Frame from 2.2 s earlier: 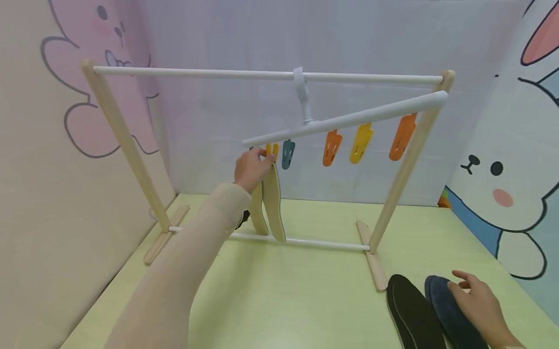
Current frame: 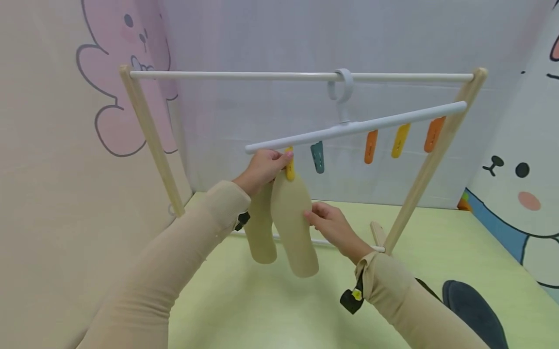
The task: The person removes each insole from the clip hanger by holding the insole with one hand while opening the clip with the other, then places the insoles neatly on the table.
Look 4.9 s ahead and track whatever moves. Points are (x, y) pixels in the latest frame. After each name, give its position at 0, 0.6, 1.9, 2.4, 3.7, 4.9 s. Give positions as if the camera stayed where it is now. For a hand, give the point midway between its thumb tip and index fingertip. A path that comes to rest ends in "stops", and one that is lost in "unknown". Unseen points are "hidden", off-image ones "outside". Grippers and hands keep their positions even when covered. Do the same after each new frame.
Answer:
white clip hanger with colored clips: hidden (344, 127) (344, 127) (343, 128) (334, 127) (327, 126)
beige insole: hidden (292, 228) (294, 227) (297, 227) (303, 234) (347, 237)

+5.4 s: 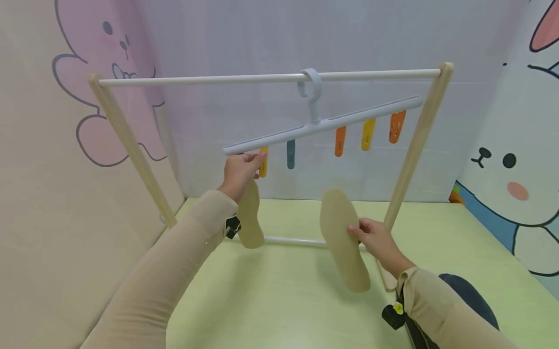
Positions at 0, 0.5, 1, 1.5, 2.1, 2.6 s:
beige insole: (342, 238) (361, 248) (369, 253) (378, 258) (395, 276) (408, 287)
right hand: (346, 229) (362, 239) (373, 242) (385, 245) (399, 258) (409, 267)

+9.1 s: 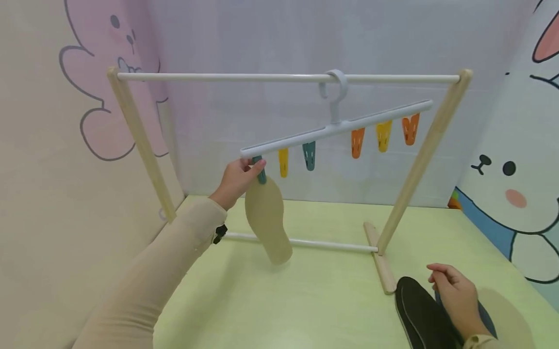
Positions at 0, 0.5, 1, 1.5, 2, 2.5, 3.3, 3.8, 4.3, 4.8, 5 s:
white clip hanger with colored clips: (335, 128) (339, 127) (345, 128) (348, 128) (353, 129) (354, 129) (351, 128) (348, 127) stops
beige insole: (266, 218) (269, 224) (277, 226) (282, 232) (279, 240) (276, 242) (279, 243) (282, 249) (284, 250) (288, 252) (290, 252)
left hand: (261, 167) (266, 172) (273, 171) (279, 175) (284, 176) (287, 177) (286, 168) (285, 169) (284, 169) stops
right hand: (431, 267) (377, 250) (332, 230) (305, 217) (289, 217) (287, 218) (287, 218) (288, 226) (290, 228) (294, 229) (296, 228)

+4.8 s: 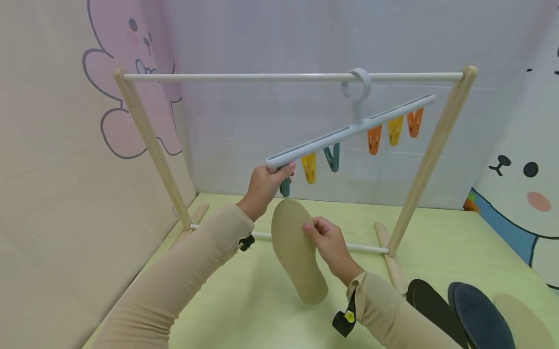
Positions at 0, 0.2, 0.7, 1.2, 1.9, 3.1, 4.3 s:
beige insole: (297, 250) (299, 250) (302, 249) (315, 250) (331, 266) (364, 279) hidden
left hand: (293, 169) (290, 169) (289, 169) (282, 163) (283, 166) (281, 170) unknown
right hand: (303, 227) (305, 226) (309, 225) (320, 226) (331, 235) (359, 245) unknown

